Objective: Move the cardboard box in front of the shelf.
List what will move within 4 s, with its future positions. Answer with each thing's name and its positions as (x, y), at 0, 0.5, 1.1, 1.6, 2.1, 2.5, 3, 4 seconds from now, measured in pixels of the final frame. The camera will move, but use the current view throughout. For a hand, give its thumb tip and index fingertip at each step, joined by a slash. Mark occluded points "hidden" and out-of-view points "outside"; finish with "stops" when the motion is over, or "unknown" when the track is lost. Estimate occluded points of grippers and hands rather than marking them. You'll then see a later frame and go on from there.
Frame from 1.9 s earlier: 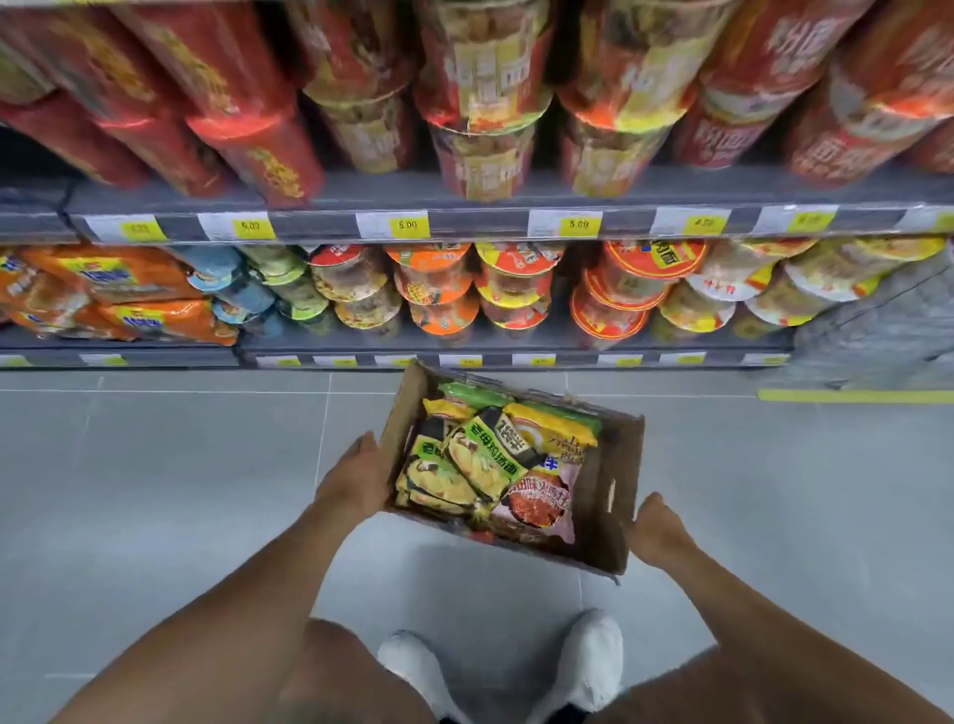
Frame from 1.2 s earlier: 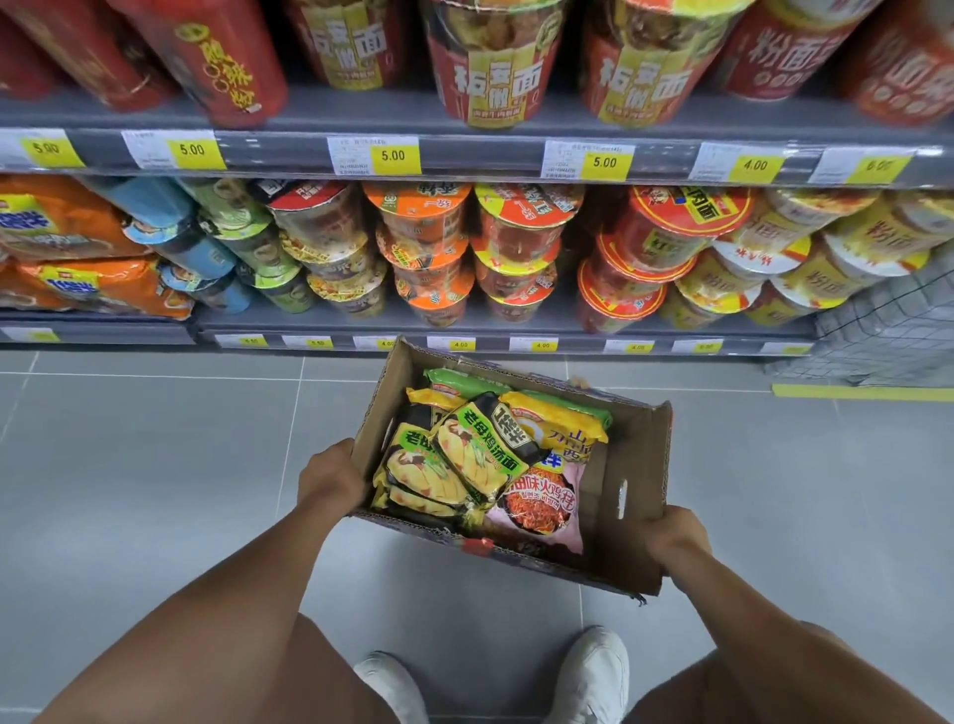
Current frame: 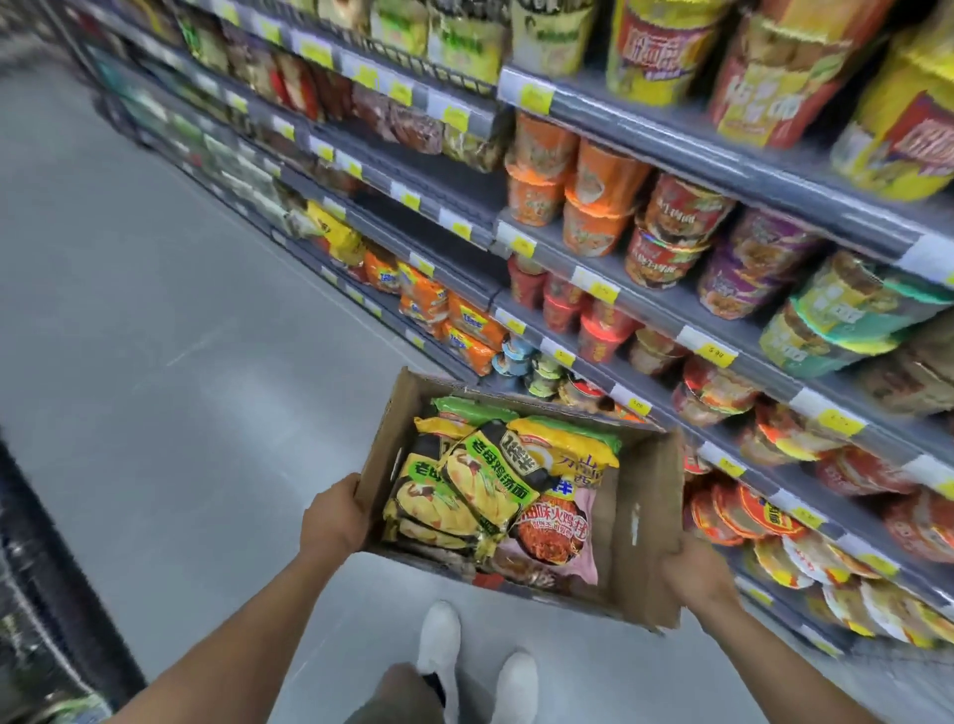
brown cardboard box: (522, 497) (277, 465) (130, 358) (138, 259) (213, 217) (274, 237) (315, 286) (331, 286)
left hand: (360, 499)/(367, 503) (147, 539)/(163, 538) (42, 441)/(54, 443) (67, 330)/(71, 329) (165, 257)/(167, 260) (235, 256)/(231, 259) (285, 294)/(286, 292) (320, 293)/(330, 282)
right hand: (662, 549)/(652, 564) (472, 459)/(475, 463) (331, 369)/(334, 378) (296, 309)/(301, 324) (325, 298)/(320, 304) (347, 316)/(349, 323) (369, 347)/(368, 347) (360, 330)/(371, 327)

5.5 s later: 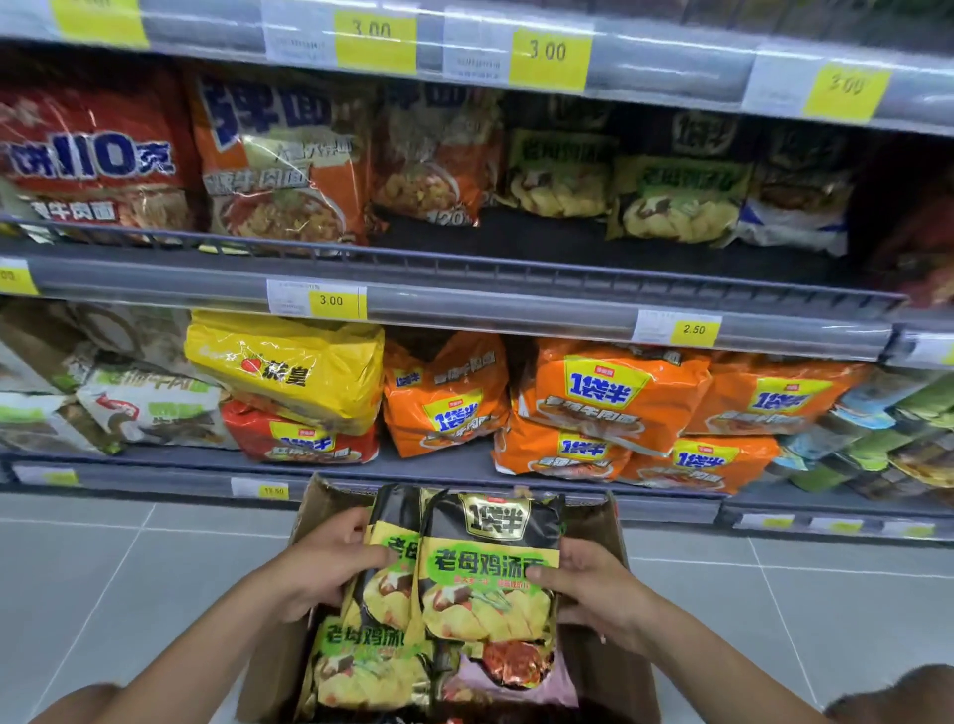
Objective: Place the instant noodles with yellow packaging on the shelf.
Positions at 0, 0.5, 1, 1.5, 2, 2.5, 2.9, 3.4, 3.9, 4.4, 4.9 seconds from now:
yellow and black chicken noodle packet: (489, 567) (598, 445) (722, 233) (690, 208) hidden hidden hidden hidden hidden hidden hidden
yellow and black chicken noodle packet: (385, 567) (485, 445) (557, 409) (558, 310) (655, 218) (674, 220) (677, 222) (694, 209) stops
left hand: (408, 546)/(382, 504) (504, 431)/(469, 375) (545, 414)/(509, 360) (560, 319)/(518, 280) (636, 193)/(641, 175) (678, 207)/(646, 176) (670, 228)/(651, 193) (651, 224)/(632, 153) (497, 439)/(501, 426) (384, 537)/(385, 520) (351, 578)/(336, 538)
right hand: (523, 575)/(518, 564) (675, 448)/(652, 435) (800, 235)/(771, 241) (742, 198)/(753, 190) (751, 193)/(757, 192) (744, 232)/(765, 209) (742, 242)/(763, 236) (757, 231)/(802, 222) (566, 478)/(563, 439) (423, 593)/(419, 563) (399, 593)/(396, 586)

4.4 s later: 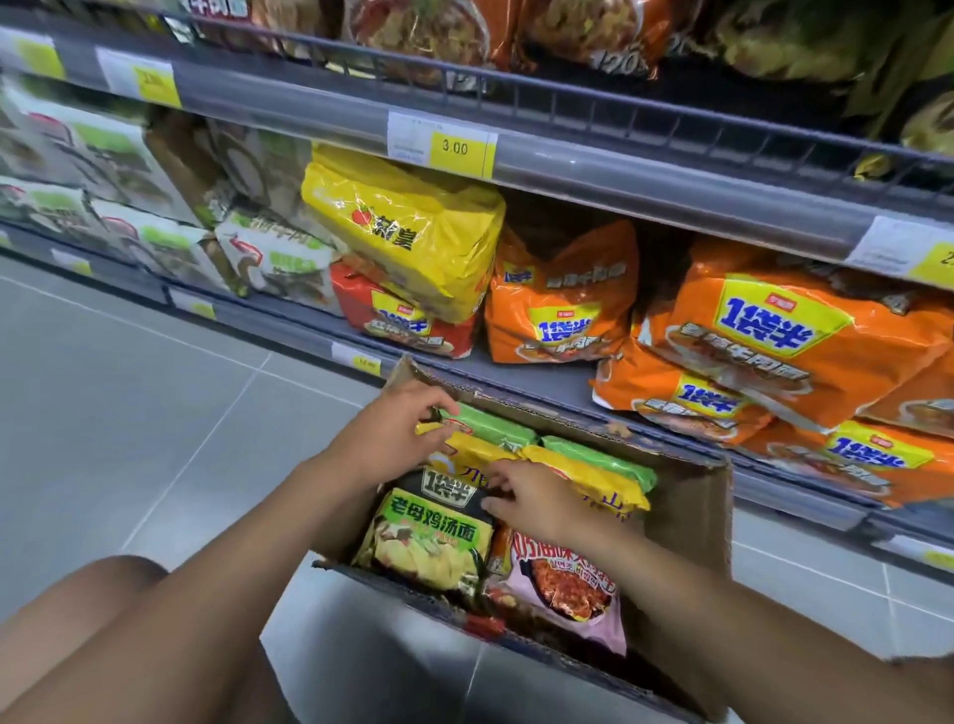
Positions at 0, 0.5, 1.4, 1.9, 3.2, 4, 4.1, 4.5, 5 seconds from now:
yellow and black chicken noodle packet: (432, 530) (422, 534) (402, 427) (391, 424) (433, 422) (641, 115) (640, 92) (631, 126) (647, 129)
yellow and black chicken noodle packet: hidden hidden (423, 542) (409, 536) (573, 492) (942, 185) outside outside outside
left hand: (455, 433)/(459, 416) (416, 463)/(409, 423) (390, 420)/(373, 407) (372, 415)/(367, 404) (402, 413)/(414, 397) (547, 152)/(545, 105) (525, 147)/(546, 68) (555, 174)/(556, 102) (587, 158)/(533, 110)
right hand: (482, 499)/(484, 471) (459, 493)/(457, 487) (486, 496)/(480, 486) (440, 497)/(472, 480) (596, 491)/(604, 480) outside outside outside outside/(865, 9)

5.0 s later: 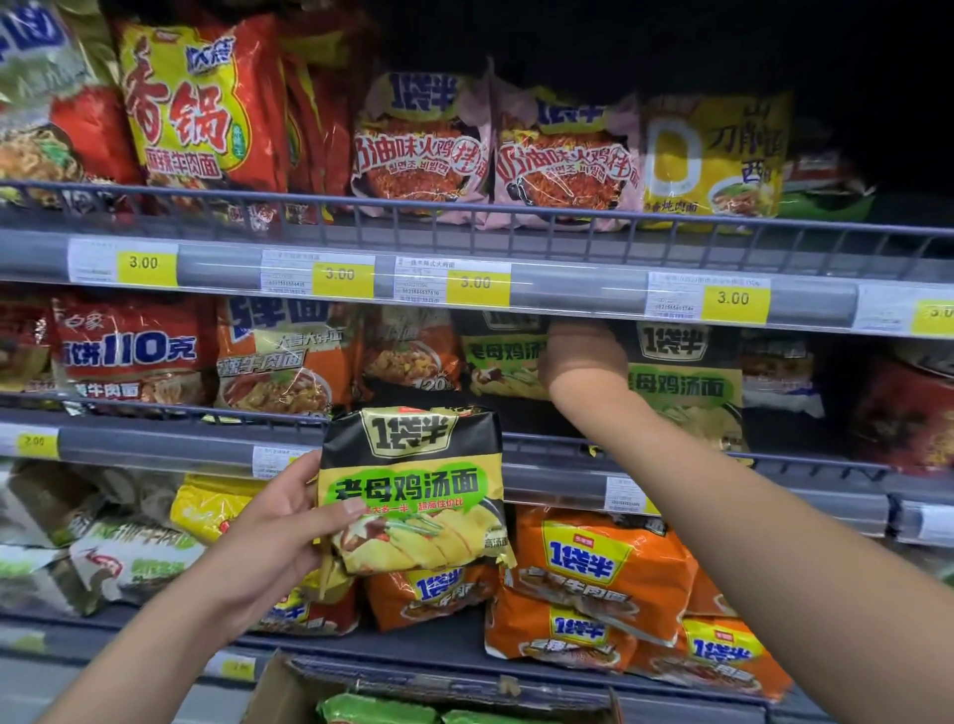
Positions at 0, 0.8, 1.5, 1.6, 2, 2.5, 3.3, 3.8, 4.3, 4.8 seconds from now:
yellow and black chicken noodle packet: (681, 388) (681, 388) (681, 388) (681, 388) (692, 391) (659, 389) (665, 385) (675, 385) (681, 381) (675, 394)
yellow and black chicken noodle packet: (413, 490) (423, 496) (474, 393) (494, 380) (520, 371) (528, 367) (544, 374) (543, 370) (547, 371) (549, 381)
left hand: (376, 515)/(361, 448) (378, 516)/(383, 463) (438, 402)/(437, 388) (461, 386)/(451, 384) (506, 383)/(472, 353) (518, 392)/(477, 358) (521, 399)/(515, 310) (531, 398)/(509, 309) (526, 398)/(514, 313) (499, 519)/(486, 429)
right hand: (562, 359)/(557, 360) (519, 379)/(505, 339) (542, 396)/(544, 376) (547, 394)/(561, 366) (602, 394)/(616, 347) (647, 430)/(662, 369) (657, 425)/(681, 398) (649, 423)/(682, 404) (649, 425)/(674, 410) (553, 537)/(557, 471)

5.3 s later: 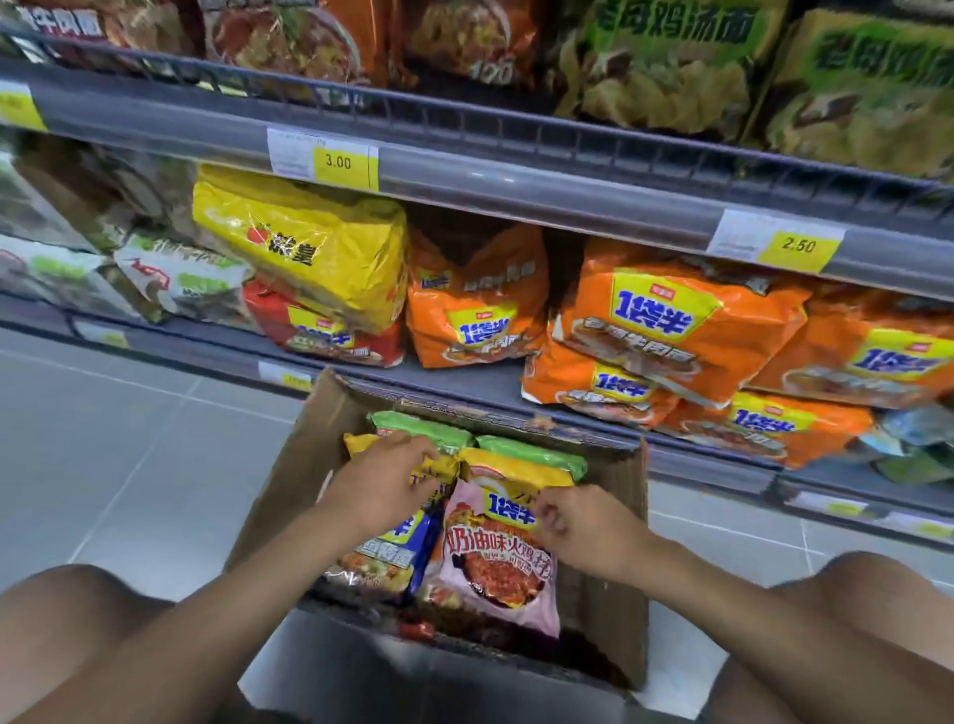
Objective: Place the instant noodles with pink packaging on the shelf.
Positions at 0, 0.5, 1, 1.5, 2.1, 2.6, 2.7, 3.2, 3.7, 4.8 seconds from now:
pink noodle packet: (496, 557) (498, 554) (507, 555) (509, 549) (487, 471) (411, 155) (404, 78) hidden hidden hidden
left hand: (439, 478)/(437, 457) (464, 541)/(462, 540) (472, 509)/(472, 529) (476, 549)/(478, 540) (466, 448)/(461, 406) (344, 150)/(351, 88) (324, 80)/(342, 30) unknown
right hand: (530, 526)/(536, 516) (511, 559)/(535, 558) (532, 567)/(534, 571) (529, 553)/(523, 572) (499, 495)/(517, 425) (573, 113)/(521, 155) (566, 64)/(526, 90) outside unknown

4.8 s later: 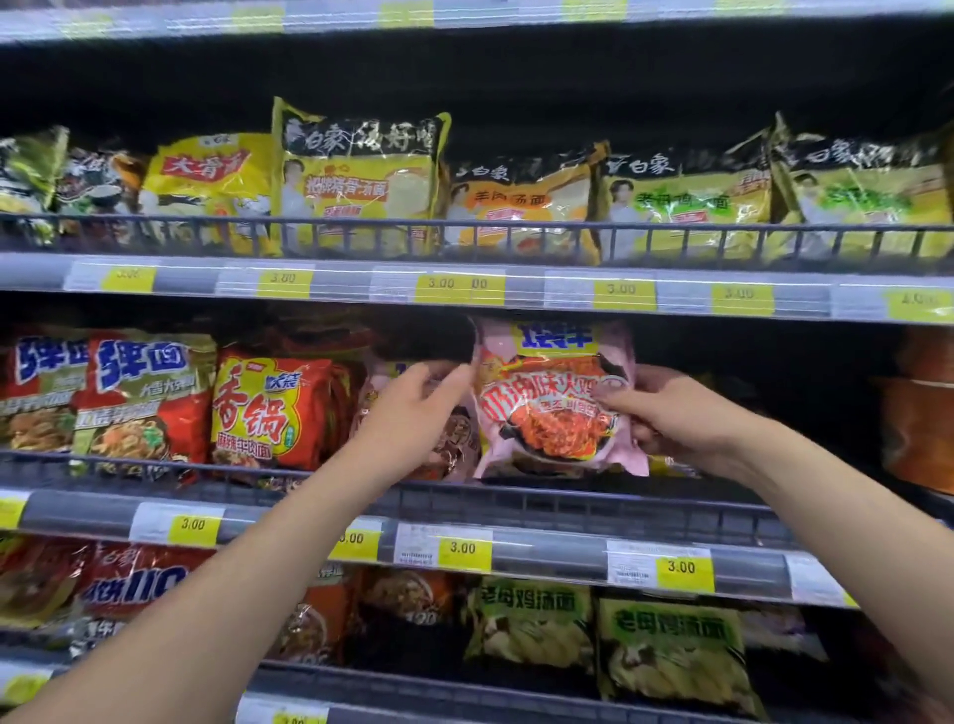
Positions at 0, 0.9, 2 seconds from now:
pink noodle packet: (555, 400) (542, 428) (542, 428)
left hand: (470, 368)/(462, 370) (428, 458)/(450, 440) outside
right hand: (593, 393)/(593, 401) (584, 426)/(627, 407) outside

